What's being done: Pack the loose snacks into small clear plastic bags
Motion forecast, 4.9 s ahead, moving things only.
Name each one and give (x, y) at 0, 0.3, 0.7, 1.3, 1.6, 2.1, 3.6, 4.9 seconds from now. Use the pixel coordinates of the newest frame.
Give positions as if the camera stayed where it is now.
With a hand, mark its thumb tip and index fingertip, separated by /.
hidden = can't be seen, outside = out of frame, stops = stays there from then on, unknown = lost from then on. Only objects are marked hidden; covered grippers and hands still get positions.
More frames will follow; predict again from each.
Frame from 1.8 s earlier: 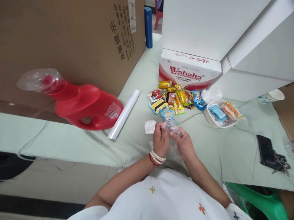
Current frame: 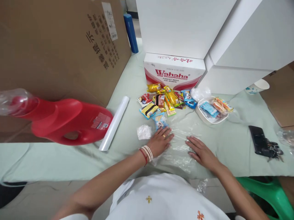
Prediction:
clear plastic bag: (179, 145) (179, 144) (179, 144) (179, 144) (174, 140) (176, 135) (176, 134) (211, 104)
yellow snack packet: (171, 97) (171, 97) (178, 113) (174, 140) (175, 138) (176, 139) (176, 135) (211, 104)
clear plastic bag: (160, 161) (160, 161) (160, 161) (160, 161) (160, 161) (160, 161) (160, 161) (178, 161)
left hand: (171, 144)/(175, 136) (167, 144)/(169, 136) (162, 142)/(162, 132) (151, 165)/(157, 146) (154, 144)/(157, 145) (159, 132)/(151, 123) (174, 137)/(175, 128) (170, 154)/(170, 156)
right hand: (189, 153)/(184, 143) (186, 112)/(185, 110) (178, 120)/(177, 109) (187, 164)/(183, 159) (189, 140)/(189, 144) (177, 124)/(178, 116) (180, 135)/(178, 137) (219, 101)/(218, 100)

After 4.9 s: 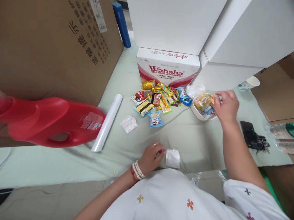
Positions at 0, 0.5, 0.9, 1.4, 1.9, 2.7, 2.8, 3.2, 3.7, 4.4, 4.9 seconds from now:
clear plastic bag: (173, 158) (171, 152) (159, 139) (166, 140) (169, 149) (174, 149) (173, 151) (170, 151) (156, 132) (154, 134) (154, 133)
left hand: (166, 152)/(165, 154) (170, 154)/(172, 156) (145, 147)/(143, 144) (162, 138)/(161, 140) (155, 136)/(153, 137) (162, 143)/(159, 146) (163, 143)/(160, 149) (167, 144)/(165, 150) (166, 143)/(165, 149) (158, 146)/(157, 153) (159, 146)/(158, 153)
right hand: (214, 98)/(212, 97) (182, 153)/(180, 150) (172, 140)/(172, 139) (179, 137)/(181, 142) (164, 141)/(165, 140) (171, 141)/(172, 140) (172, 140)/(173, 141) (173, 141)/(176, 143) (165, 150)/(167, 148) (160, 149)/(161, 151) (160, 151)/(161, 154)

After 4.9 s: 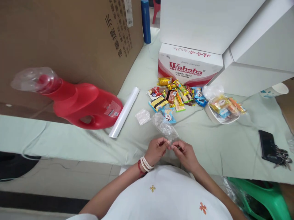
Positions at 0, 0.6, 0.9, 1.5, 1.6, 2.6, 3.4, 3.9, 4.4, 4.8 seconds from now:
clear plastic bag: (166, 128) (168, 136) (169, 147) (160, 134) (160, 130) (175, 134) (184, 135) (175, 138) (170, 137) (170, 137)
light blue snack packet: (168, 114) (168, 114) (168, 114) (168, 114) (168, 114) (168, 114) (168, 114) (168, 111) (178, 113) (187, 109)
left hand: (172, 141)/(169, 148) (174, 147)/(169, 150) (162, 144)/(160, 149) (165, 158)/(165, 161) (165, 157)/(164, 161) (149, 128)/(145, 129) (166, 138)/(168, 133) (171, 159)/(170, 135) (173, 159)/(170, 134) (171, 157)/(166, 134)
right hand: (173, 146)/(172, 149) (179, 142)/(179, 147) (186, 147)/(187, 153) (160, 136)/(162, 135) (160, 135)/(161, 134) (194, 125)/(196, 127) (202, 138)/(202, 141) (168, 117)/(174, 109) (188, 109)/(191, 107) (186, 110)/(193, 99)

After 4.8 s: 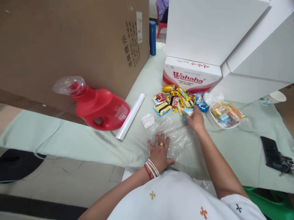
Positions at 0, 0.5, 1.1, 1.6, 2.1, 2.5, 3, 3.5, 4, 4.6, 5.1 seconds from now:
clear plastic bag: (175, 137) (175, 137) (173, 141) (174, 137) (167, 138) (161, 139) (165, 142) (174, 140) (174, 140) (189, 134) (225, 120)
light blue snack packet: (189, 114) (168, 138) (171, 140) (171, 140) (170, 140) (167, 140) (168, 142) (173, 140) (174, 140) (189, 134) (225, 120)
left hand: (174, 160)/(169, 137) (167, 164)/(162, 142) (148, 148)/(153, 148) (160, 130)/(156, 126) (159, 135)/(158, 135) (152, 134)/(152, 135) (154, 145)/(148, 143) (171, 140)/(175, 140) (171, 142)/(168, 133) (181, 143)/(178, 137) (169, 145)/(166, 143)
right hand: (188, 115)/(194, 105) (170, 143)/(164, 129) (188, 157)/(184, 156) (185, 128)/(185, 124) (175, 138)/(171, 140) (174, 142)/(168, 143) (174, 145)/(165, 141) (181, 144)/(172, 140) (178, 140)/(174, 139) (193, 138)/(191, 133) (229, 119)/(228, 116)

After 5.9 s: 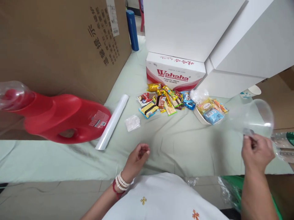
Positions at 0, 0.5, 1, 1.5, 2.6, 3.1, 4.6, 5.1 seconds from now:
yellow snack packet: (205, 106) (205, 106) (225, 111) (235, 107) stops
clear plastic bag: (213, 116) (213, 116) (237, 115) (246, 111) stops
light blue snack packet: (213, 116) (213, 116) (237, 115) (246, 111) stops
clear round plastic bowl: (253, 119) (166, 145) (161, 147) (177, 137) (202, 112) stops
white snack container: (209, 112) (209, 112) (227, 113) (236, 109) stops
clear plastic bag: (133, 123) (133, 123) (133, 123) (133, 123) (133, 123) (144, 126) (166, 147) (160, 144)
left hand: (151, 151)/(150, 147) (152, 159)/(159, 156) (147, 162)/(152, 159) (167, 151)/(169, 150) (132, 154)/(135, 153) (144, 131)/(145, 130) (154, 138)/(151, 136) (163, 140)/(161, 143)
right hand: (242, 137)/(243, 133) (197, 131)/(193, 123) (229, 123)/(228, 123) (212, 135)/(210, 127) (181, 101)/(180, 102) (167, 140)/(166, 140) (167, 140)/(167, 141) (163, 140)/(163, 142)

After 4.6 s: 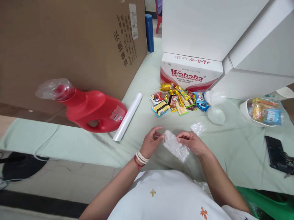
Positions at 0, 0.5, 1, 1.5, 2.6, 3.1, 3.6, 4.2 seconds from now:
clear plastic bag: (176, 145) (170, 142) (171, 141) (140, 129) (151, 128) (153, 127) (154, 128) (161, 131)
left hand: (164, 136)/(161, 134) (173, 138)/(170, 141) (158, 139)/(156, 142) (141, 127)/(139, 127) (162, 146)/(164, 150) (164, 143)/(164, 149) (170, 141)/(168, 145) (154, 135)/(154, 138)
right hand: (177, 138)/(177, 140) (173, 139)/(173, 140) (182, 138)/(183, 141) (178, 139)/(180, 142) (165, 142)/(167, 146) (166, 145)/(167, 147) (169, 147)/(172, 150) (181, 149)/(183, 152)

